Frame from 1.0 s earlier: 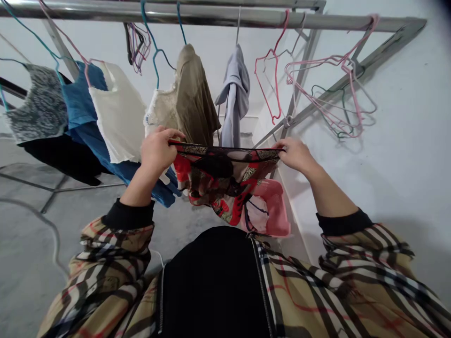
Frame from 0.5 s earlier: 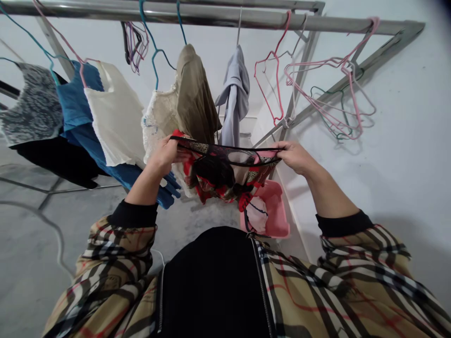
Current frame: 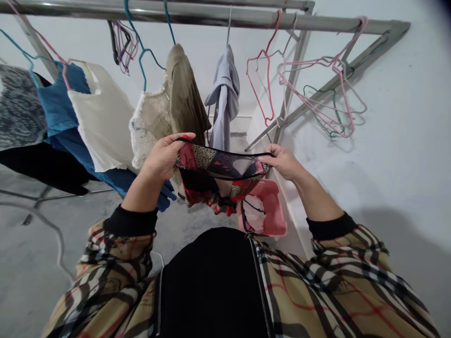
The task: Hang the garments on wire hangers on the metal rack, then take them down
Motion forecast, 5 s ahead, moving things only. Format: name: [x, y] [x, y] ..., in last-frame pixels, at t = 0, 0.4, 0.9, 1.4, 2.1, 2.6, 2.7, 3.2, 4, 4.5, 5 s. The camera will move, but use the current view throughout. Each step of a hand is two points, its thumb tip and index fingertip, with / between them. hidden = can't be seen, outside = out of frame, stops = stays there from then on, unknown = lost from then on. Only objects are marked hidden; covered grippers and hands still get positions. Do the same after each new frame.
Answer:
red patterned top: [220, 178] [224, 185] [209, 187] [184, 203] [207, 192] [204, 195] [204, 198] [215, 203] [205, 198] [209, 198] [214, 198]
coral pink wire hanger: [262, 75] [262, 75] [262, 75] [264, 62] [258, 202] [250, 198] [248, 193] [253, 175] [229, 167] [224, 171] [225, 171]
left hand: [189, 142]/[194, 136] [193, 164]/[202, 150] [190, 152]/[189, 149] [194, 166]/[192, 171] [202, 156]/[199, 158] [207, 167]/[210, 165] [210, 169]/[214, 166] [218, 177]/[219, 171] [183, 176]/[185, 170] [178, 180]/[182, 175] [178, 178]/[183, 175]
right hand: [260, 158]/[266, 155] [274, 152]/[266, 149] [265, 137]/[263, 132] [269, 71]/[263, 80] [275, 211]/[260, 213] [259, 202]/[248, 203] [257, 197]/[246, 198] [266, 179]/[264, 170] [258, 193]/[256, 194] [265, 184]/[263, 186] [272, 193]/[270, 181]

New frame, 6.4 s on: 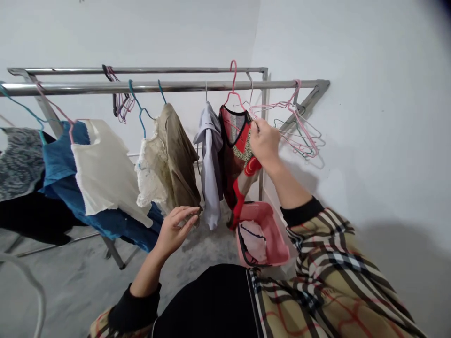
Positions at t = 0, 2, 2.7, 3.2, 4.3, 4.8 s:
coral pink wire hanger: [234, 100] hidden [226, 108] stops
white top with blue trim: [253, 242] hidden [245, 219] [242, 228] [187, 256] [202, 223]
white wire hanger: [250, 101] [250, 101] [250, 101] [250, 101] [261, 117] [269, 128]
left hand: [196, 217]/[200, 211] [239, 234]/[240, 233] [244, 212]/[246, 208] [228, 213]/[232, 207] [201, 215]/[197, 216] [186, 206]/[187, 207]

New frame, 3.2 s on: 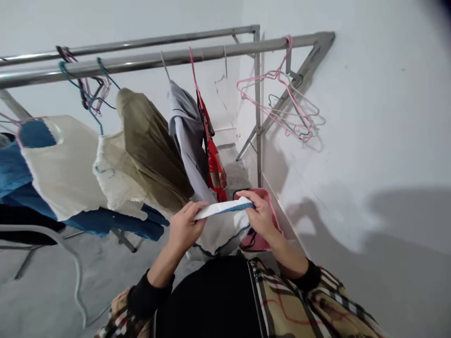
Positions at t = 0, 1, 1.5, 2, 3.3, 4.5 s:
white top with blue trim: [222, 225] [162, 258] [181, 223] [170, 233] [190, 231] [195, 225]
white wire hanger: [223, 84] [232, 100] [239, 112] [232, 230] [218, 201] [195, 202]
left hand: [203, 214]/[208, 206] [169, 219]/[166, 219] [155, 209]/[159, 209] [162, 202]/[167, 205] [173, 212]/[179, 200] [149, 223]/[151, 212]

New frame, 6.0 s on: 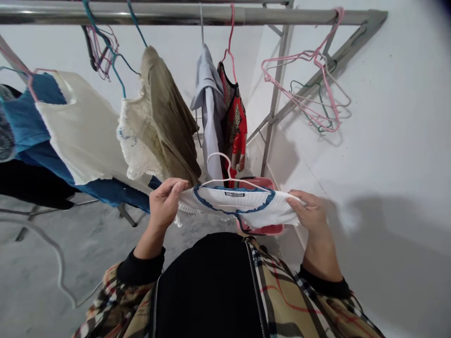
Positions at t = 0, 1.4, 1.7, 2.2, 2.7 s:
white top with blue trim: [236, 205] [307, 192] [302, 120] [270, 106] [252, 103]
white wire hanger: [230, 183] [314, 134] [310, 63] [273, 65] [270, 56]
left hand: [183, 183]/[188, 184] [201, 197]/[201, 192] [207, 202]/[207, 196] [207, 207]/[207, 203] [209, 211]/[210, 207]
right hand: [286, 198]/[283, 200] [358, 176]/[357, 169] [346, 110]/[340, 110] [290, 94]/[289, 89] [253, 167]/[259, 155]

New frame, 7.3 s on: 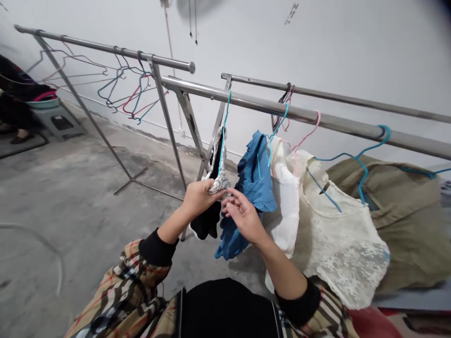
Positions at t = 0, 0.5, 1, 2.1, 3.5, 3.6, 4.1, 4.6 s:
black top with lace yoke: [211, 188] [213, 184] [212, 232] hidden outside outside stops
blue ruffled top: [250, 188] [250, 188] [250, 188] [250, 188] [252, 188] [249, 190] [250, 205] [242, 203]
teal wire hanger: [224, 136] [221, 146] [204, 150] [224, 145] stops
teal wire hanger: [271, 138] [271, 138] [271, 138] [271, 138] [271, 138] [271, 138] [271, 138] [267, 150]
left hand: [224, 190]/[213, 194] [221, 206]/[224, 198] [170, 183]/[161, 171] unknown
right hand: [227, 205]/[224, 192] [218, 189]/[219, 189] [220, 207]/[222, 212] unknown

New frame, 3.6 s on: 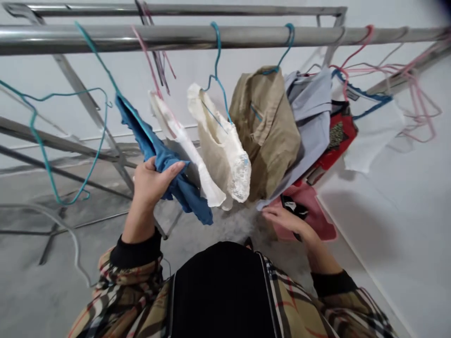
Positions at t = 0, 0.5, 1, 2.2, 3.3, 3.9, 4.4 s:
blue ruffled top: [166, 169] [171, 183] [159, 187] [172, 191] [249, 214] [358, 229] hidden
teal wire hanger: [121, 99] [121, 99] [123, 119] hidden [133, 125] stops
left hand: [182, 165]/[168, 171] [174, 187]/[163, 184] [156, 198]/[151, 188] unknown
right hand: [265, 213]/[262, 212] [171, 201]/[168, 193] [141, 192]/[150, 207] [162, 201]/[166, 200] [239, 234]/[237, 221] [402, 220]/[405, 211] unknown

